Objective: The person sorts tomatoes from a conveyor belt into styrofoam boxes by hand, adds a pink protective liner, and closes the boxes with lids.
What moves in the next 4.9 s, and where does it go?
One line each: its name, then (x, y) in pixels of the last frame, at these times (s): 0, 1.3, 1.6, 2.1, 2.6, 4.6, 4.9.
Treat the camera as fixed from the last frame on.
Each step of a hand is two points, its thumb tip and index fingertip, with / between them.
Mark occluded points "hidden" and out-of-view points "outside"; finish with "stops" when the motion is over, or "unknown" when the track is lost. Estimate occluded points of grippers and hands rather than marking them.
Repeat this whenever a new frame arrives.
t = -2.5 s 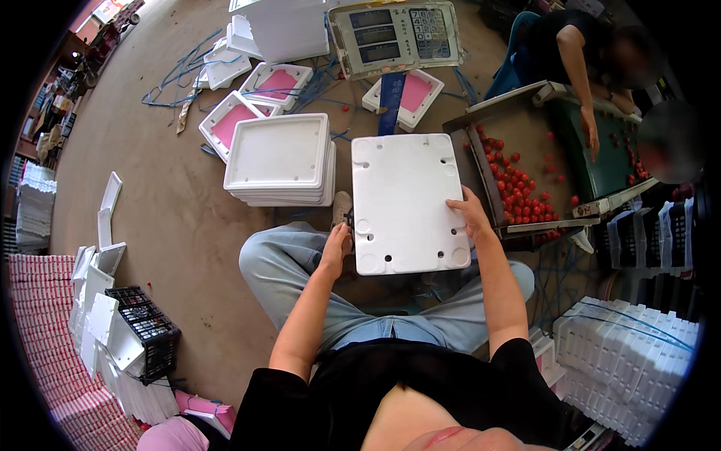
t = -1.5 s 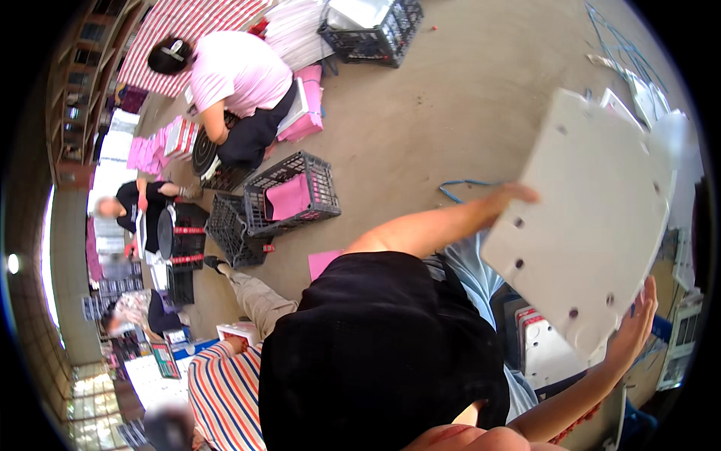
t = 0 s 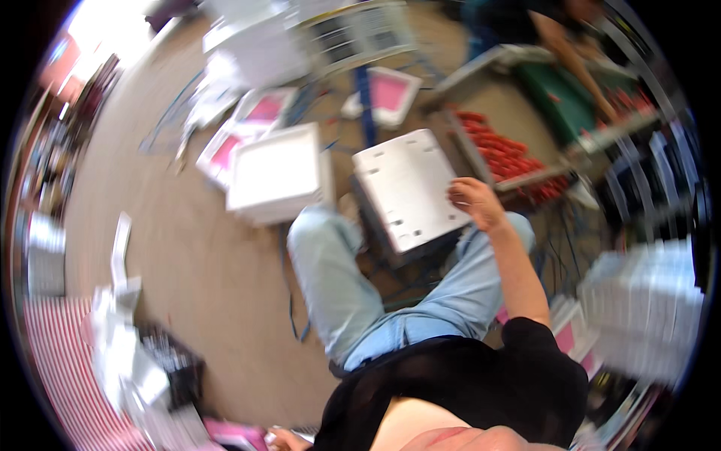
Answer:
styrofoam box with pink liner: (567, 335) (597, 293) (555, 179) (377, 202) (415, 175) (399, 178) (399, 178)
metal chute gate with lever: (466, 149) (466, 149) (466, 149) (466, 149) (466, 149) (435, 164) (434, 146)
left hand: (256, 381)/(242, 389) (382, 184)/(371, 156) (500, 247)/(472, 192) (344, 245)/(334, 229) (379, 153)/(363, 127) (385, 129)/(388, 116) (384, 128)/(387, 115)
right hand: (451, 183)/(445, 181) (543, 321)/(548, 317) (501, 291)/(504, 279) (382, 304)/(369, 265) (395, 257)/(388, 233) (416, 124)/(416, 114) (424, 160)/(417, 149)

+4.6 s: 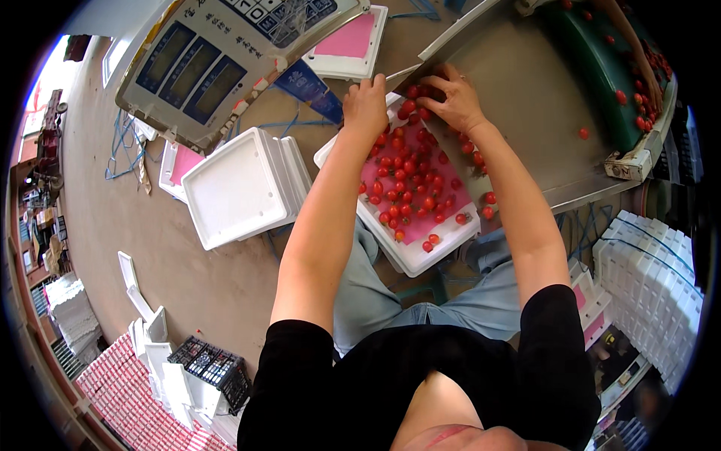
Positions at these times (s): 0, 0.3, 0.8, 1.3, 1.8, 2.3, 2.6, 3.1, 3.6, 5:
metal chute gate with lever: (451, 147) (448, 121) (456, 138) (468, 147) stops
left hand: (376, 105)/(379, 86) (375, 105)/(377, 86) (376, 105)/(375, 86) (400, 68)/(395, 42) (414, 207)/(427, 191) (373, 207)/(383, 198) (374, 161)/(383, 151) (468, 93)/(460, 76) (510, 131)/(497, 112) (470, 91)/(448, 71)
right hand: (422, 100)/(421, 83) (438, 170)/(428, 153) (463, 216)/(450, 173) (400, 258)/(392, 250) (400, 271)/(392, 265) (418, 235)/(415, 222) (420, 230)/(420, 216) (515, 187)/(520, 155) (502, 174)/(508, 138) (502, 178)/(502, 146)

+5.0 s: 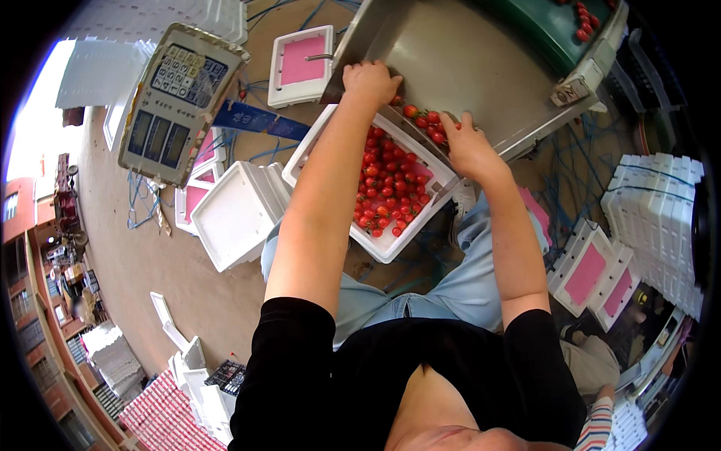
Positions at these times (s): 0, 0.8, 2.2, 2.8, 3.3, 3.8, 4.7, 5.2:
left hand: (407, 79)/(385, 68) (454, 104)/(438, 106) (370, 190)/(370, 181) (362, 146)/(357, 131) (438, 92)/(418, 82) (466, 94)/(456, 88) (361, 171)/(359, 155) (366, 173)/(355, 151)
right hand: (457, 150)/(450, 120) (438, 126)/(447, 109) (415, 116)/(403, 116) (472, 146)/(476, 119) (448, 135)/(450, 102) (473, 99)/(459, 86) (410, 110)/(402, 109) (449, 107)/(452, 97)

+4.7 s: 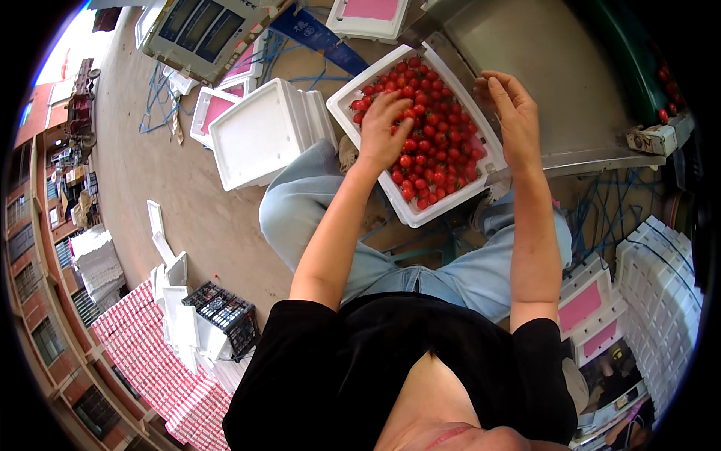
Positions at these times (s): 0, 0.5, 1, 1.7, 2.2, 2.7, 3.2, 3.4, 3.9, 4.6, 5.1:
single red tomato: hidden hidden hidden hidden hidden hidden hidden hidden hidden (444, 160) (639, 201)
left hand: (408, 124)/(411, 106) (410, 127)/(405, 100) (452, 166)/(458, 142) (521, 126)/(520, 120) (526, 131)/(527, 127) (535, 97)/(529, 92) (439, 151)/(437, 123) (445, 149)/(448, 125) (426, 145)/(419, 118) (448, 170)/(443, 154) (460, 186)/(462, 173)
right hand: (490, 79)/(479, 74) (525, 92)/(529, 83) (525, 133)/(534, 108) (526, 139)/(525, 125) (527, 150)/(523, 133) (524, 129)/(526, 102) (485, 106)/(486, 73) (492, 98)/(492, 71) (501, 95)/(501, 71) (476, 148)/(461, 129) (625, 203)/(631, 185)

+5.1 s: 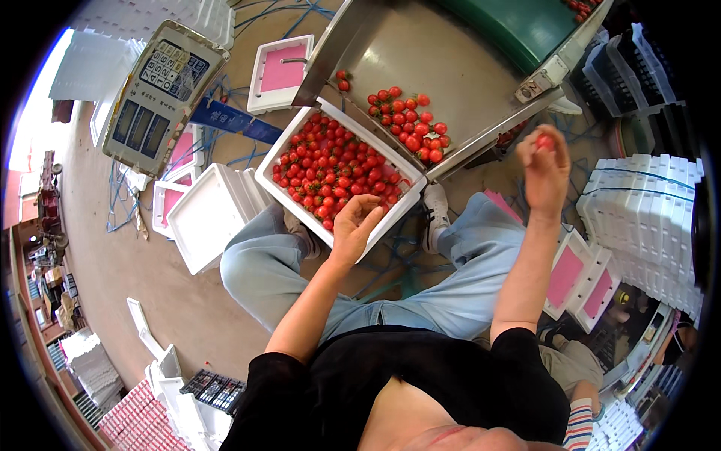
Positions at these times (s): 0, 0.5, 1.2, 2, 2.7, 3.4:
left hand: (378, 211)/(378, 199) (355, 230)/(351, 213) (326, 171)/(321, 148) (367, 214)/(367, 199) (401, 89)/(381, 79) (416, 78)/(404, 76)
right hand: (531, 154)/(530, 134) (538, 124)/(546, 114) (517, 109)/(519, 99) (433, 135)/(431, 103) (418, 141)/(422, 97) (429, 94)/(418, 78)

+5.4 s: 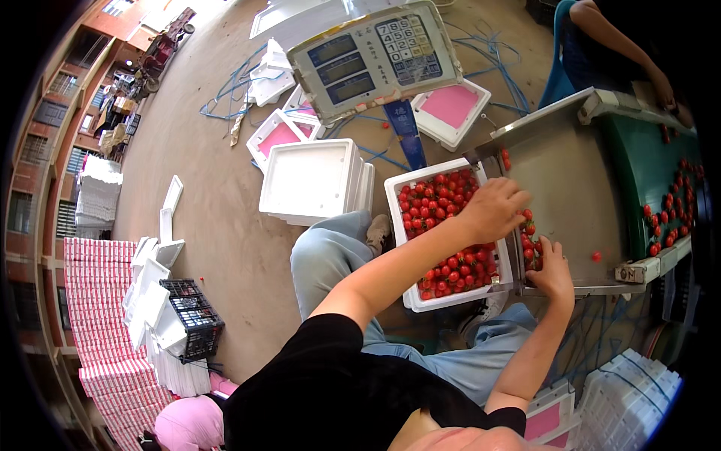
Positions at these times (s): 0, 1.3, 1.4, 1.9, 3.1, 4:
left hand: (522, 219)/(525, 200) (471, 176)/(471, 177) (443, 165)/(446, 165) (504, 170)/(504, 159) (548, 203)/(541, 194) (391, 201)/(393, 196)
right hand: (533, 275)/(543, 239) (473, 235)/(472, 208) (466, 247)/(461, 223) (542, 269)/(555, 260) (556, 209)/(552, 201) (488, 219)/(484, 211)

